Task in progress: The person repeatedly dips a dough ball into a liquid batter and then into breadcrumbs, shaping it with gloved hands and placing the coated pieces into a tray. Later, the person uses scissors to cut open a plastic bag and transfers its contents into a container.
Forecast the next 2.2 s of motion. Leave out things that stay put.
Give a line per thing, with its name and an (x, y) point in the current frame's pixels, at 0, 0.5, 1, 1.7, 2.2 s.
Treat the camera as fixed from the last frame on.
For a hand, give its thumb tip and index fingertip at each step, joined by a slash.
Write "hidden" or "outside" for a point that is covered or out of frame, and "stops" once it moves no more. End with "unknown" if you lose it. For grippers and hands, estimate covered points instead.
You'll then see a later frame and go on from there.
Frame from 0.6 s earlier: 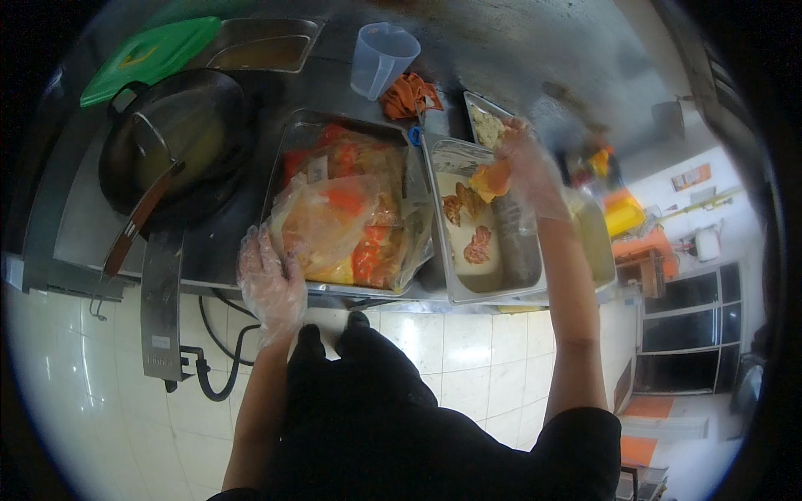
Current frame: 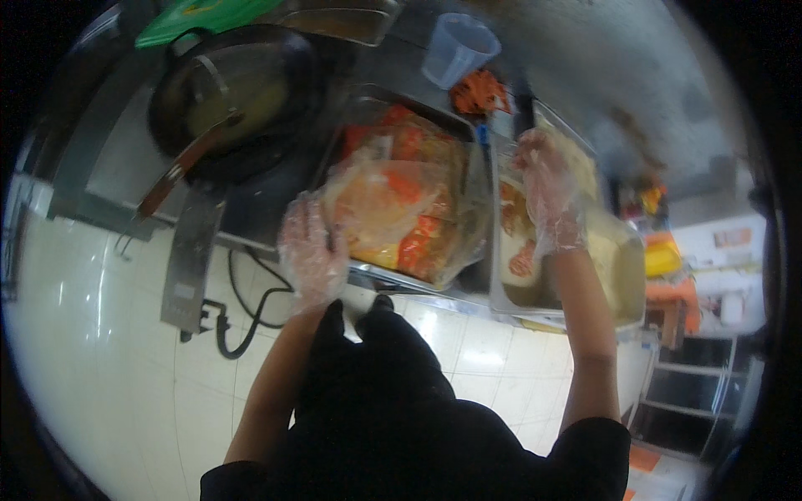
orange marinated chicken piece: hidden hidden hidden (419, 181) (436, 173)
right hand: (517, 156)/(514, 141) (377, 219)/(376, 194) (390, 235)/(392, 218) (425, 176)/(417, 172) (442, 168)/(437, 156)

